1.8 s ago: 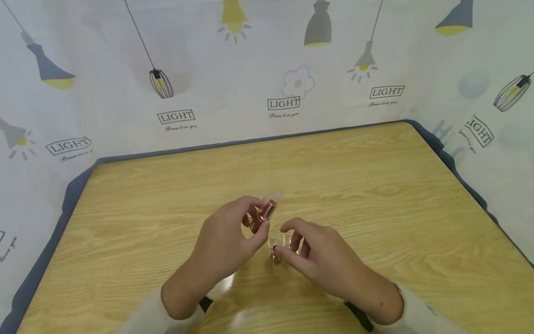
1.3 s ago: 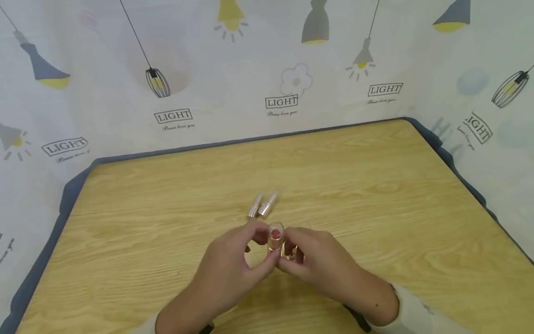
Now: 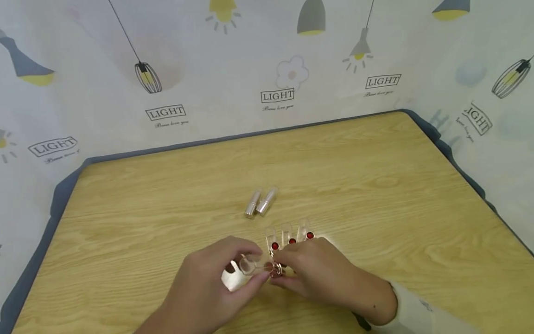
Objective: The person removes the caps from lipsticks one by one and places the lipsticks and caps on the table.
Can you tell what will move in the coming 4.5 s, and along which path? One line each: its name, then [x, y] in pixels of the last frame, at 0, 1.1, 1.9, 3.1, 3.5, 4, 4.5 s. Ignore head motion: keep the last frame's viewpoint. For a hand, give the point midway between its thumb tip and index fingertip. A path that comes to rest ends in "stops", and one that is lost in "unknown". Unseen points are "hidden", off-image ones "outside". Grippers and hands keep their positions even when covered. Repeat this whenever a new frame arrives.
red lipstick in gold tube: [274, 269] [272, 276] [271, 279] [268, 281] [267, 281] [270, 274] [272, 262]
clear lipstick cap: [251, 265] [238, 244] [250, 227] [251, 233] stops
left hand: [266, 259] [249, 239] [255, 226] [258, 235] [258, 233] [246, 231] [258, 251]
right hand: [272, 272] [271, 279] [270, 281] [267, 283] [267, 282] [269, 275] [271, 264]

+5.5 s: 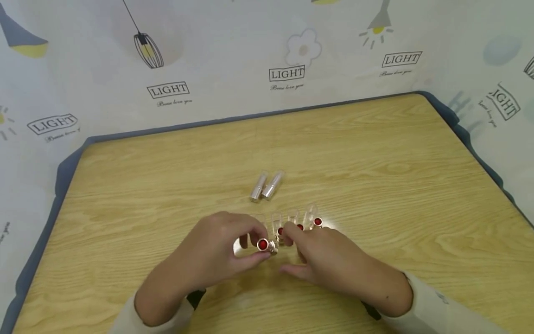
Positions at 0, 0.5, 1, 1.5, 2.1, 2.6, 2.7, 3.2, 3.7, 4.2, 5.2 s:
red lipstick in gold tube: [257, 190] [257, 190] [257, 190] [257, 190] [257, 190] [257, 190] [257, 190] [257, 190] [259, 190] [249, 190] [228, 207]
clear lipstick cap: [262, 181] [262, 181] [262, 181] [262, 181] [262, 181] [262, 181] [262, 181] [262, 181] [263, 182] [254, 183] [236, 199]
left hand: [268, 247] [267, 245] [267, 240] [269, 238] [268, 238] [267, 229] [262, 219] [256, 187] [267, 186] [256, 186] [242, 197]
right hand: [282, 255] [291, 285] [291, 284] [290, 285] [289, 285] [288, 284] [289, 284] [289, 285] [290, 288] [290, 290] [280, 277]

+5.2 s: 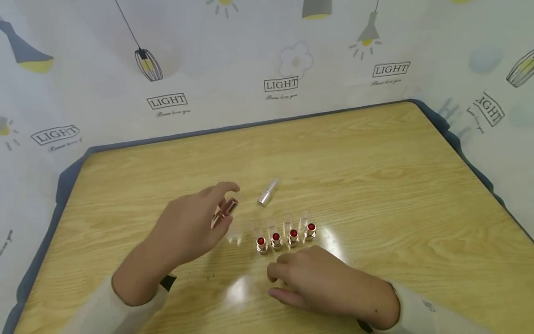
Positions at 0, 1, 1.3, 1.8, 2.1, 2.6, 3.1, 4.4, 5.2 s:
red lipstick in gold tube: [224, 212] [266, 263] [270, 262] [268, 266] [267, 267] [267, 269] [265, 272] [265, 276] [264, 277]
clear lipstick cap: [231, 204] [266, 258] [268, 257] [256, 249] [243, 240] [237, 239] [233, 236] [230, 213] [229, 215]
left hand: [237, 202] [271, 256] [273, 252] [267, 245] [252, 237] [247, 235] [245, 227] [241, 206] [243, 207]
right hand: [274, 280] [268, 268] [268, 268] [269, 268] [270, 271] [268, 274] [258, 268] [267, 280] [264, 280]

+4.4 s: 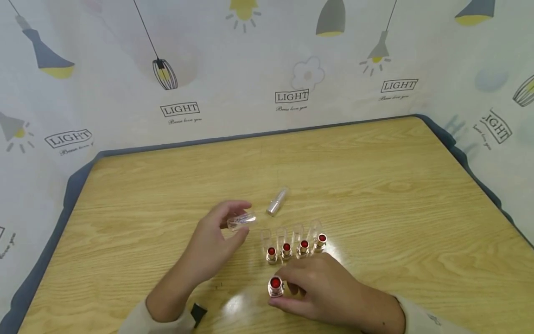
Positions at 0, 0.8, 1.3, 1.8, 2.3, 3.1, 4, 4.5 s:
red lipstick in gold tube: [276, 287] [275, 287] [275, 287] [274, 289] [273, 290] [276, 281] [274, 282] [266, 274]
clear lipstick cap: [241, 221] [240, 222] [242, 221] [249, 237] [247, 240] hidden [248, 240] [248, 240]
left hand: [252, 214] [254, 214] [253, 219] [254, 236] [252, 236] [255, 256] [276, 279] [269, 272]

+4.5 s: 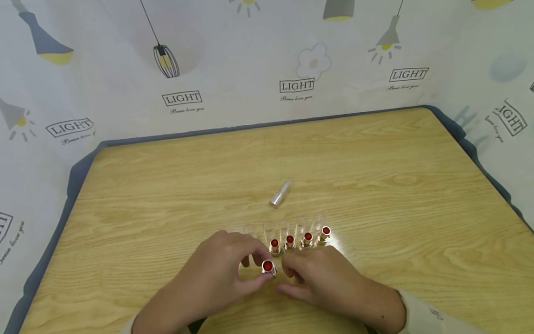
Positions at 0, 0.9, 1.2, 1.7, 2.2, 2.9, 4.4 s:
red lipstick in gold tube: [269, 268] [256, 252] [256, 252] [252, 250] [253, 252] stops
left hand: [272, 266] [259, 248] [258, 250] [256, 247] [258, 249] [257, 189] [283, 190]
right hand: [285, 278] [286, 283] [286, 283] [285, 283] [286, 283] [292, 285] [292, 290]

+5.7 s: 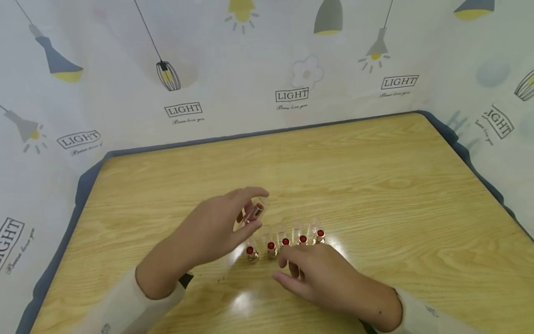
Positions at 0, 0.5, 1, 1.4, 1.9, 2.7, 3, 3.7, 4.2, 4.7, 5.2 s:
red lipstick in gold tube: [253, 214] [268, 254] [271, 266] [271, 266] [270, 267] stops
clear lipstick cap: [259, 208] [268, 248] [267, 260] [260, 261] [239, 248] [227, 246] [226, 233] [222, 226] [225, 225] [234, 236] [234, 239]
left hand: [265, 207] [276, 247] [277, 260] [272, 259] [254, 244] [242, 235] [241, 230] [231, 221] [233, 223] [236, 230] [236, 230]

